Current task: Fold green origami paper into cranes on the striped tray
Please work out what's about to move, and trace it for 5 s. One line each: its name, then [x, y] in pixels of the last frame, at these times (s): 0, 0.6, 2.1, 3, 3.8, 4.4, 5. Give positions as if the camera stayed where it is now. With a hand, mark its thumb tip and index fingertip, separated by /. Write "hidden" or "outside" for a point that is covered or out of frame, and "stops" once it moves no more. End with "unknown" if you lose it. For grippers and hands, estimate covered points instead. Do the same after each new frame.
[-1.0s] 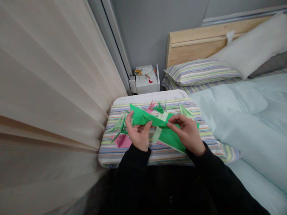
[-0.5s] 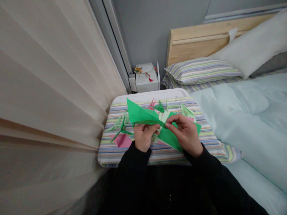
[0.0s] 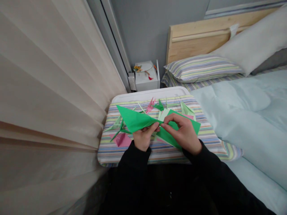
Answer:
partly folded green origami paper: [138, 120] [138, 122] [137, 120] [134, 120] [133, 120] [132, 120] [136, 122]
left hand: [158, 122]/[156, 124] [155, 120]/[156, 124] [160, 124]/[159, 126] [156, 121]/[156, 125] [159, 122]/[157, 126] [157, 121]/[156, 125] [161, 123]/[160, 128]
right hand: [162, 124]/[165, 127] [166, 119]/[169, 120] [162, 124]/[165, 127] [162, 126]/[165, 121] [161, 124]/[163, 127] [164, 123]/[165, 123] [163, 125]/[163, 126]

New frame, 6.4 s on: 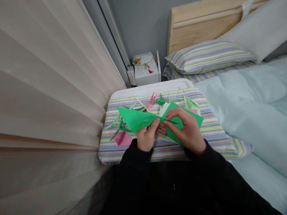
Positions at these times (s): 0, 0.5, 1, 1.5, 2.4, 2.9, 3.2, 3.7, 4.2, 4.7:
partly folded green origami paper: [140, 119] [141, 121] [142, 123] [139, 122] [153, 111] [158, 113] [157, 112] stops
left hand: [160, 118]/[162, 125] [161, 121]/[165, 127] [169, 125]/[172, 133] [155, 117]/[162, 125] [162, 120]/[153, 115] [160, 119]/[156, 124] [159, 118]/[155, 124] [159, 120]/[158, 123] [159, 119]/[155, 123] [158, 118]/[154, 124]
right hand: [165, 121]/[168, 122] [165, 120]/[167, 123] [164, 120]/[168, 122] [166, 122]/[170, 115] [174, 115]/[177, 116] [170, 118]/[175, 118] stops

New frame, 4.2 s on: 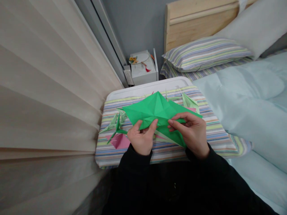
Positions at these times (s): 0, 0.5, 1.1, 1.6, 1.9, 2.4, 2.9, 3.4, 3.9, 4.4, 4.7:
partly folded green origami paper: [155, 112] [155, 111] [154, 109] [148, 115] [147, 114] [148, 116] [144, 115] [153, 116] [156, 115] [159, 110] [160, 110]
left hand: [157, 120]/[153, 125] [156, 119]/[152, 126] [154, 116]/[124, 108] [159, 118]/[151, 115] [160, 117]/[150, 114] [161, 117]/[150, 116] [153, 116]/[142, 113] [165, 118]/[157, 118] [171, 120]/[164, 122] [166, 118]/[156, 118] [168, 118]/[159, 120]
right hand: [167, 121]/[172, 120] [167, 120]/[172, 119] [166, 120]/[176, 113] [174, 119]/[186, 112] [175, 119]/[182, 111] [170, 118]/[173, 124] [185, 112]/[182, 116] [168, 119]/[171, 124] [170, 119]/[172, 124] [172, 117]/[175, 124] [167, 121]/[169, 125]

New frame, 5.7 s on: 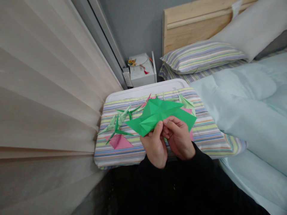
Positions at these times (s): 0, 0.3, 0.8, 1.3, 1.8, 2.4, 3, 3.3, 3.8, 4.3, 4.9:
partly folded green origami paper: [154, 115] [154, 117] [154, 119] [150, 118] [151, 121] [156, 119] [156, 118] [161, 121] [173, 116] [176, 120] [185, 113]
left hand: [163, 121]/[158, 124] [164, 122]/[154, 122] [161, 124]/[152, 125] [155, 124]/[147, 125] [162, 123]/[158, 129] [157, 121]/[156, 129] [147, 125]/[139, 118] [154, 132]/[151, 130] [168, 152]/[137, 117] [176, 128]/[169, 123] [174, 126]/[168, 119]
right hand: [162, 120]/[166, 124] [168, 115]/[172, 120] [177, 109]/[180, 114] [179, 112]/[175, 114] [166, 121]/[170, 127] [175, 115]/[171, 125] [170, 124]/[174, 121] [178, 131]/[180, 127] [196, 134]/[180, 128] [185, 146]/[187, 112] [180, 132]/[179, 122]

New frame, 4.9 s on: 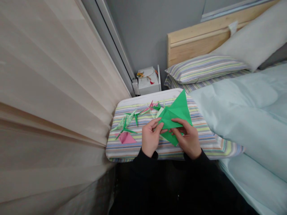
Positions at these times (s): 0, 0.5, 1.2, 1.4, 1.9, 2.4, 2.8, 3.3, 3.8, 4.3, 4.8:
partly folded green origami paper: [175, 114] [171, 121] [172, 120] [173, 128] [171, 131] [171, 132] [179, 141] [184, 148] [183, 149] [184, 149] [180, 145]
left hand: [166, 122]/[163, 118] [161, 127]/[162, 126] [160, 125]/[160, 124] [160, 128]/[163, 129] [163, 132]/[164, 132] [166, 133]/[160, 133] [172, 130]/[165, 127] [172, 139]/[168, 133] [172, 137]/[167, 133] [172, 138]/[165, 137] [164, 130]/[160, 126]
right hand: [172, 128]/[171, 121] [174, 133]/[172, 123] [179, 126]/[181, 133] [174, 132]/[177, 127] [171, 135]/[175, 137] [171, 134]/[178, 138] [170, 132]/[177, 136] [170, 140]/[177, 143] [169, 142]/[178, 144] [170, 143]/[175, 139] [170, 138]/[172, 137]

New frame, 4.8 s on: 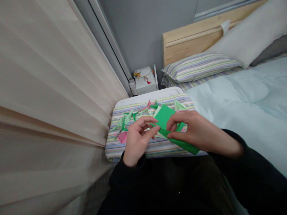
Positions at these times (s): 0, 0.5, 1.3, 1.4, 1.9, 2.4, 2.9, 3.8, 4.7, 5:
partly folded green origami paper: [177, 140] [176, 138] [177, 136] [178, 136] [178, 139] [179, 139] [179, 139] [164, 118] [183, 116] [189, 118]
left hand: [161, 127]/[158, 123] [157, 124]/[154, 122] [161, 127]/[157, 122] [165, 128]/[161, 128] [159, 125]/[160, 129] [149, 120]/[153, 122] [153, 125]/[151, 122] [153, 120]/[151, 119] [166, 126]/[167, 120] [167, 128]/[168, 120]
right hand: [167, 134]/[169, 133] [168, 132]/[170, 132] [168, 130]/[170, 135] [168, 129]/[170, 135] [167, 131]/[171, 136] [167, 132]/[172, 136] [167, 132]/[171, 136] [206, 110]/[202, 123] [166, 122]/[170, 131] [167, 123]/[171, 131]

